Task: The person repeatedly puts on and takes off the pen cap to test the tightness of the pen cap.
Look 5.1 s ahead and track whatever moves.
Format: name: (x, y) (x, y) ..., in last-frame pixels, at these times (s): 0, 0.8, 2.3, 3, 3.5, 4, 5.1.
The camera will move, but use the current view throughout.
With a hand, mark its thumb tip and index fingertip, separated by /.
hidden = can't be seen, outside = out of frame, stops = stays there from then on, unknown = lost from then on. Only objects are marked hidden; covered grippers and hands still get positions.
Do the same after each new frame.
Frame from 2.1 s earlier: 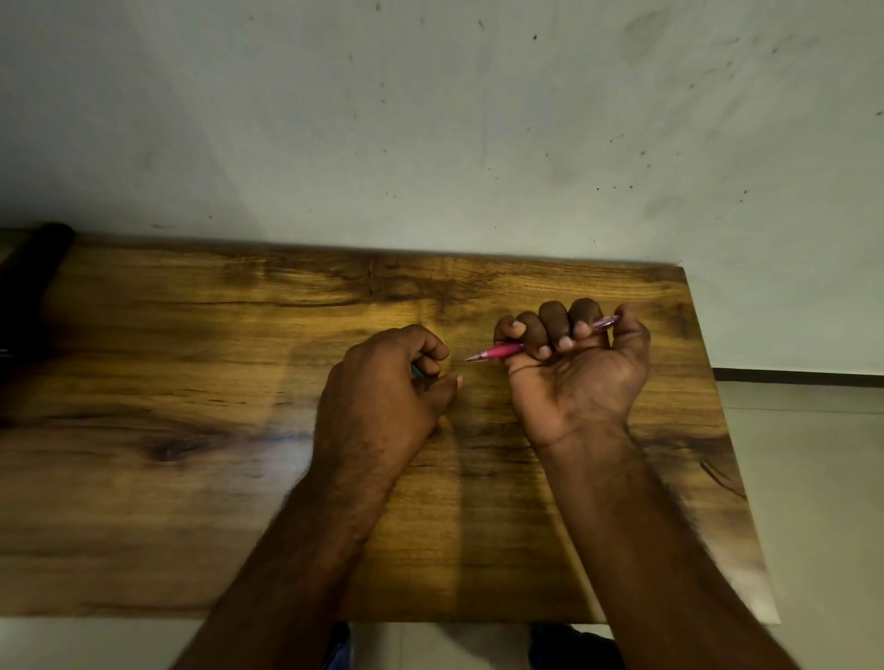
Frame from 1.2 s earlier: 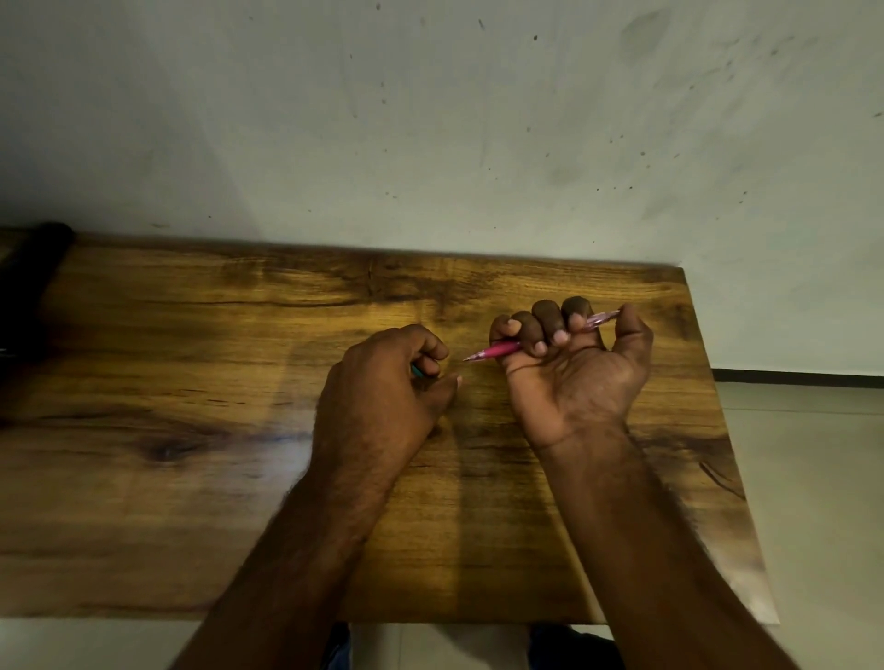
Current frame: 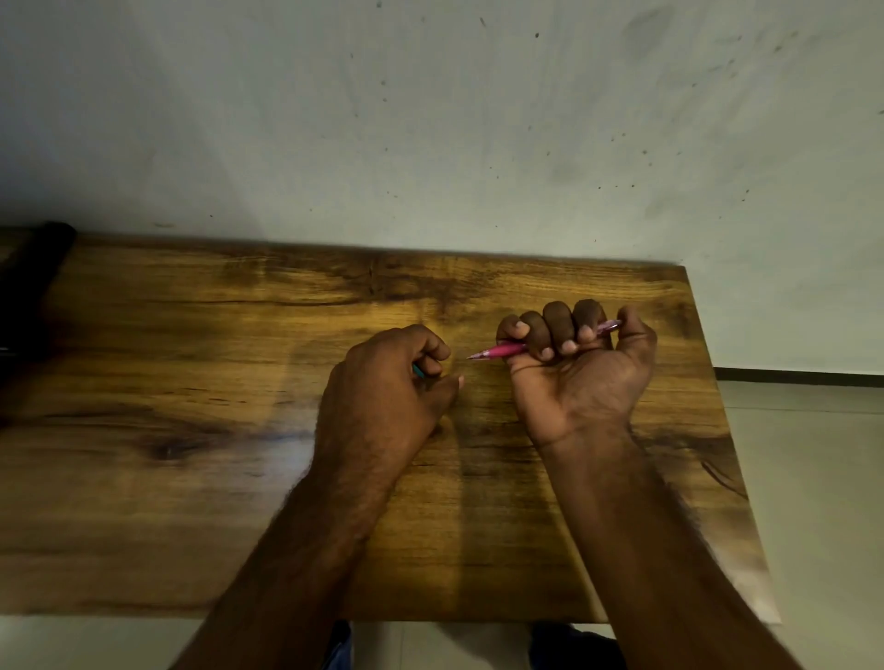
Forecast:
pink mechanical pencil: (546, 343) (544, 337) (546, 332) (548, 332) (546, 334) (556, 322) (532, 320)
right hand: (623, 302)/(585, 336) (623, 301)/(583, 331) (628, 298)/(585, 326) (630, 300)/(584, 324) (626, 297)/(581, 324) (627, 277)/(580, 316) (578, 262)/(530, 303)

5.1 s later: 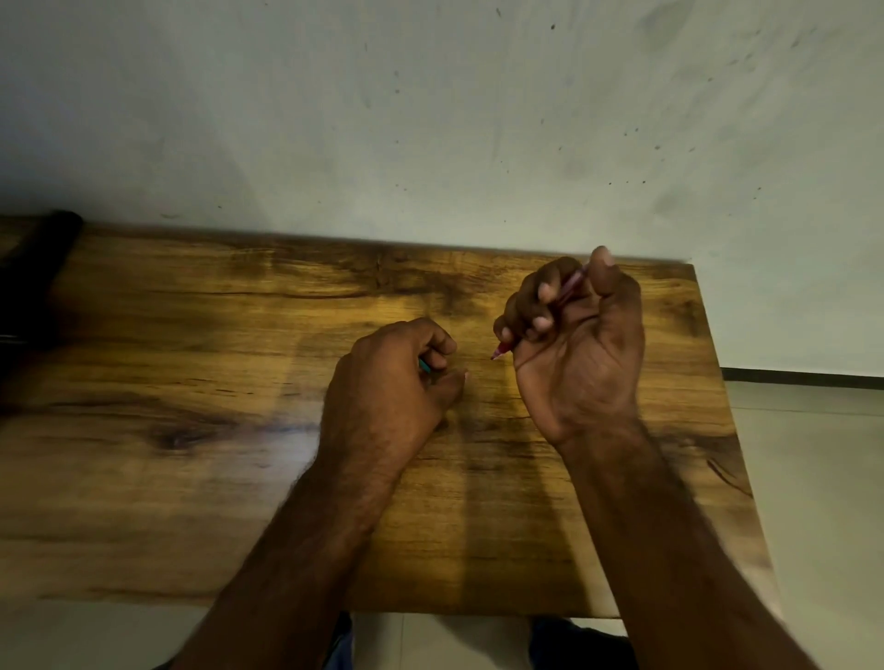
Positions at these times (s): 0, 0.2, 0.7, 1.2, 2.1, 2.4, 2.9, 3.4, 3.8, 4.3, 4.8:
pink mechanical pencil: (540, 315) (538, 316) (544, 314) (552, 321) (556, 332) (555, 331) (555, 330) (554, 330) (552, 329) (549, 313) (546, 313)
right hand: (588, 257)/(539, 298) (580, 260)/(536, 303) (599, 260)/(560, 303) (628, 277)/(588, 311) (635, 290)/(589, 310) (633, 289)/(589, 312) (632, 290)/(591, 313) (629, 290)/(594, 314) (629, 282)/(587, 312) (605, 250)/(545, 310) (606, 248)/(538, 306)

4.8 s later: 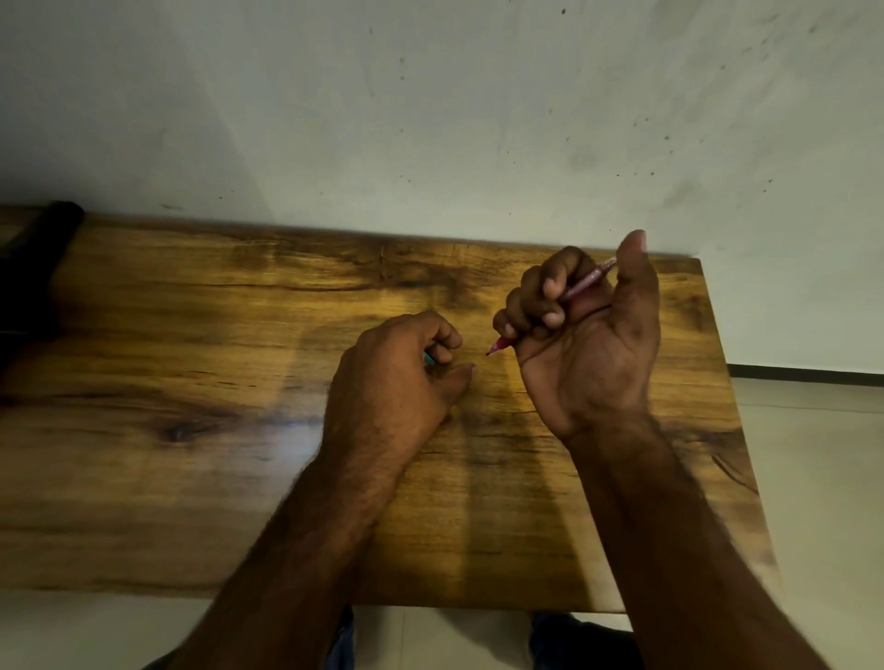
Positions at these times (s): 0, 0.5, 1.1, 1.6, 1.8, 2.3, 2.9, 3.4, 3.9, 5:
pink mechanical pencil: (552, 307) (558, 303) (562, 316) (562, 321) (567, 321) (569, 320) (565, 323) (564, 322) (565, 320) (580, 304)
right hand: (614, 240)/(545, 299) (623, 251)/(568, 293) (640, 276)/(600, 300) (645, 284)/(603, 307) (648, 287)/(609, 302) (648, 287)/(610, 297) (645, 285)/(607, 290) (646, 284)/(606, 286) (642, 282)/(604, 289) (642, 247)/(592, 281)

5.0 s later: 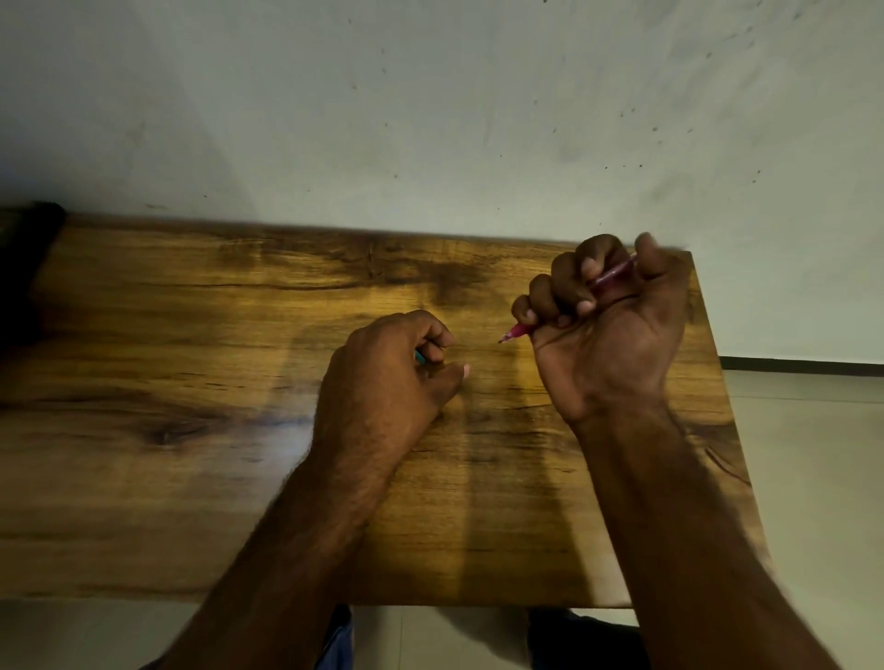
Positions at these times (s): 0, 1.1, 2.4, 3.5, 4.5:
pink mechanical pencil: (569, 298) (562, 313) stops
left hand: (468, 365)/(451, 342) (469, 366)/(452, 343) (469, 365)/(452, 345) (462, 344)/(449, 338) (455, 336)/(449, 341)
right hand: (630, 240)/(581, 275) (638, 276)/(602, 299) (640, 282)/(602, 287) stops

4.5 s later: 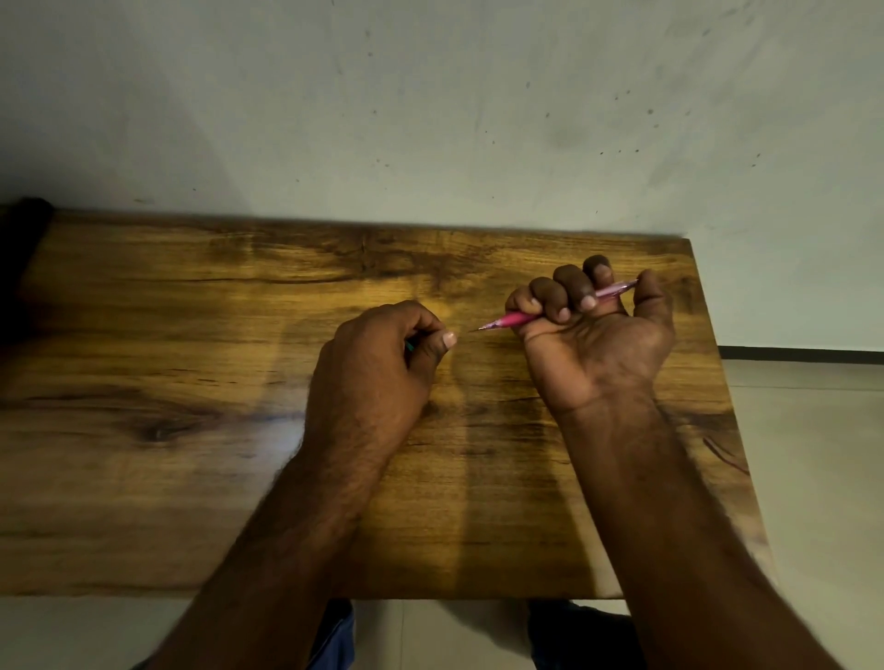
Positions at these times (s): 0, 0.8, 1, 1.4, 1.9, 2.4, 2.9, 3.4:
pink mechanical pencil: (558, 307) (550, 311) (550, 311) (544, 312) (551, 309) (549, 309) (535, 288) (473, 351)
left hand: (448, 328)/(443, 333) (452, 332)/(442, 336) (453, 330)/(442, 335) (458, 334)/(446, 334) (454, 337)/(440, 332) (452, 340)/(444, 333) (415, 337)/(419, 319) (416, 339)/(410, 322)
right hand: (634, 269)/(600, 279) (621, 270)/(596, 289) (623, 269)/(597, 288) (616, 269)/(591, 289) (628, 273)/(596, 288) (627, 270)/(595, 282) (549, 263)/(542, 260) (466, 319)/(473, 308)

